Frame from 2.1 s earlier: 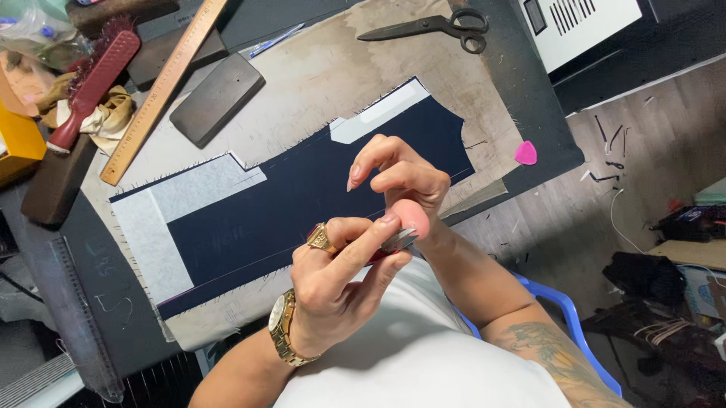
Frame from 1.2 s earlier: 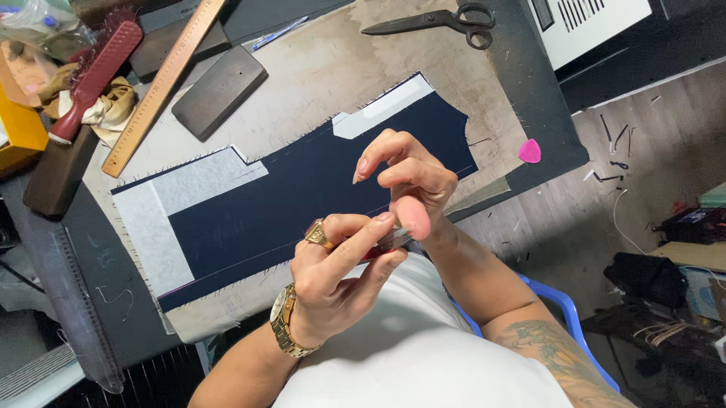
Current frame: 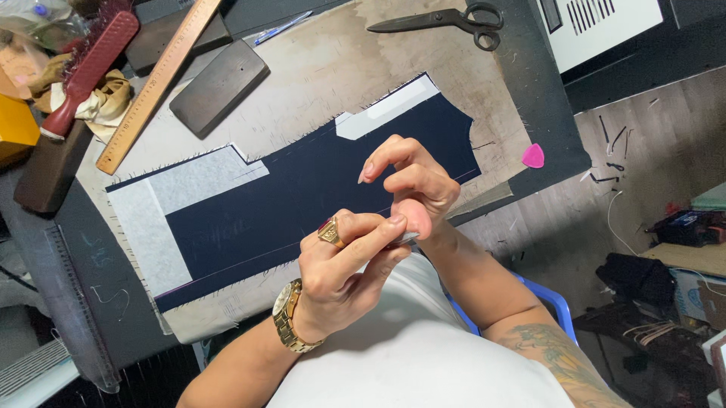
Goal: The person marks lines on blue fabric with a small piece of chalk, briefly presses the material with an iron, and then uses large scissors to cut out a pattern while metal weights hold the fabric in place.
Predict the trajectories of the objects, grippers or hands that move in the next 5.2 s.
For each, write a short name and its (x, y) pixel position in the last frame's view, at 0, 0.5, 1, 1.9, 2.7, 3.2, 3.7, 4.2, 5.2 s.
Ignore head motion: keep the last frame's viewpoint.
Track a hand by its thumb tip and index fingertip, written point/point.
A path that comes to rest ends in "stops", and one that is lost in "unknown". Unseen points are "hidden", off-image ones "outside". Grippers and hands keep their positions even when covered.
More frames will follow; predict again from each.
red thread snips: (399, 240) (283, 140) (266, 116) (236, 75) stops
left hand: (401, 245)/(398, 225) (284, 140)/(283, 133) (290, 191)/(286, 172) (211, 247)/(218, 249) (241, 218)/(242, 200) (311, 200)/(316, 180) (360, 177)/(368, 161) (380, 174)/(388, 157) (312, 193)/(311, 182)
right hand: (423, 232)/(389, 196) (379, 164)/(386, 155) (356, 198)/(356, 188) (419, 151)/(415, 135) (376, 174)/(372, 166) (385, 169)/(380, 161) (406, 157)/(398, 157) (432, 157)/(423, 154) (404, 159)/(405, 153)

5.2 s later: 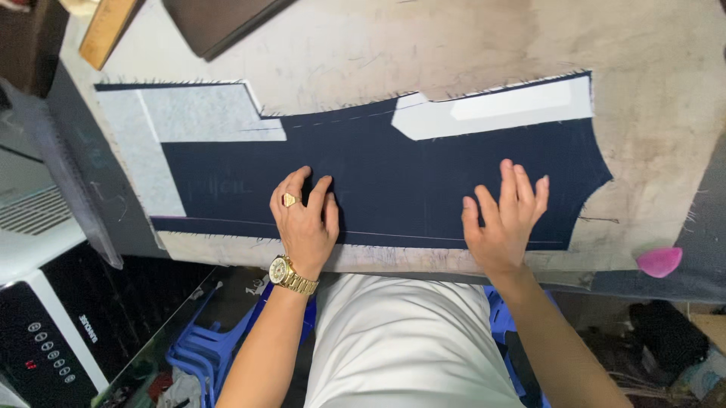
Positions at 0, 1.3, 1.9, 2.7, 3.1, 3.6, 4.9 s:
left hand: (327, 192)/(329, 179) (66, 150)/(68, 136) (166, 176)/(160, 167) (175, 187)/(172, 176) (174, 184)/(169, 172) (198, 182)/(170, 164) (118, 141)/(114, 145)
right hand: (469, 194)/(476, 187) (414, 184)/(439, 171) (410, 185)/(440, 171) (408, 186)/(441, 172) (411, 184)/(439, 172) stops

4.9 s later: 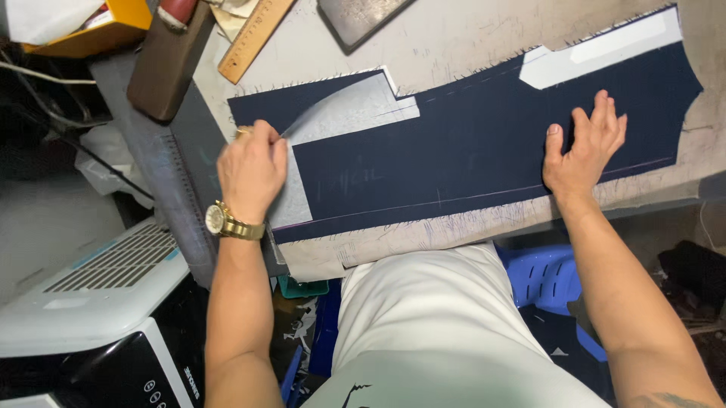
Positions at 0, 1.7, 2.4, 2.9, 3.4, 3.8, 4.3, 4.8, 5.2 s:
navy fabric panel with white interfacing: (465, 145) (511, 159) stops
steam iron: hidden hidden (584, 109) (338, 151) (213, 174) (253, 185) (280, 234) (354, 145) (237, 162)
left hand: (277, 139)/(272, 145) (329, 138)/(321, 118) (310, 142)/(321, 138) (288, 156)/(288, 155) (124, 160)/(139, 158) (276, 271)/(290, 259) (251, 243)/(252, 255) (243, 173)/(233, 149) (140, 199)/(139, 181)

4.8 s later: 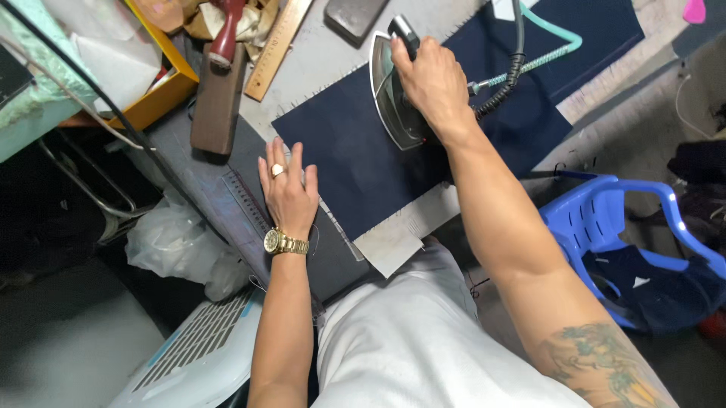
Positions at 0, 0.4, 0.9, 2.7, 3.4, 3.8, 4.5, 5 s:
navy fabric panel with white interfacing: (542, 79) (542, 79) (542, 79) (542, 79) (542, 79) (542, 79) (542, 79) (516, 78)
steam iron: (403, 91) (314, 139) (387, 231) hidden hidden hidden hidden hidden
brown wooden pressing block: (218, 102) (218, 102) (218, 102) (218, 102) (272, 171) (382, 102) (285, 233) (281, 241)
left hand: (310, 166)/(299, 143) (244, 197)/(238, 183) (259, 187)/(254, 174) (305, 133)/(292, 121) (307, 189)/(277, 177) (401, 132)/(385, 115) (321, 232)/(296, 230) (476, 154)/(480, 137)
right hand: (396, 42)/(421, 66) (281, 137)/(313, 120) (371, 273)/(383, 246) unknown

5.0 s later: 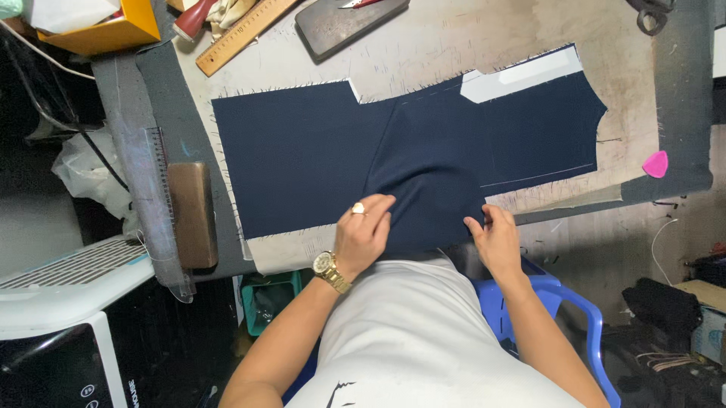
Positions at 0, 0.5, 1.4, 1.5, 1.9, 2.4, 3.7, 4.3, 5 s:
navy fabric panel with white interfacing: (471, 159) (454, 155) (407, 152) (406, 151) (411, 158) stops
left hand: (386, 213)/(393, 199) (377, 215)/(377, 200) (231, 158)/(229, 162) (231, 157)/(229, 161) (298, 175)/(278, 155) (302, 179)/(295, 164) (275, 154)/(279, 140) (297, 146)/(297, 138) (312, 142)/(310, 135)
right hand: (467, 222)/(482, 212) (398, 190)/(412, 166) (432, 141)/(447, 125) (432, 141)/(447, 125) (385, 167)/(395, 148) (392, 169)/(395, 159) (406, 168)/(405, 165) (483, 144)/(486, 141) (547, 141)/(546, 142)

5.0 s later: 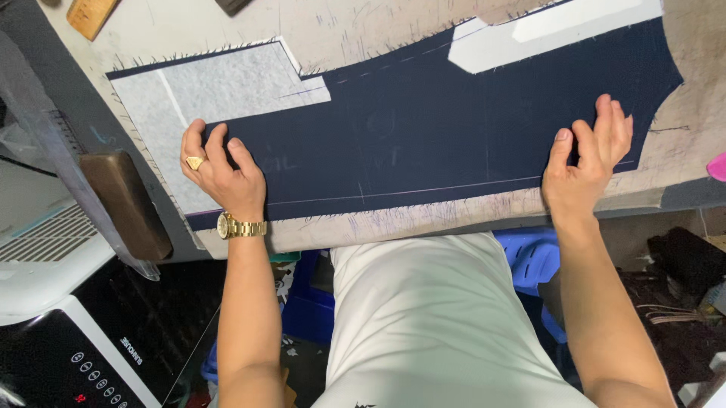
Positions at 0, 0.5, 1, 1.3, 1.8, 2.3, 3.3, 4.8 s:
left hand: (228, 141)/(227, 128) (233, 146)/(231, 132) (410, 178)/(420, 168) (537, 175)/(557, 167) (541, 153)/(561, 138) (546, 151)/(564, 137) (559, 141)/(574, 125) (530, 134)/(543, 119)
right hand: (568, 131)/(568, 130) (557, 172)/(558, 167) (691, 210)/(703, 214) (718, 185)/(724, 197) (702, 161)/(708, 159) (674, 167)/(680, 162) (665, 130)/(667, 119) (629, 120)/(635, 107)

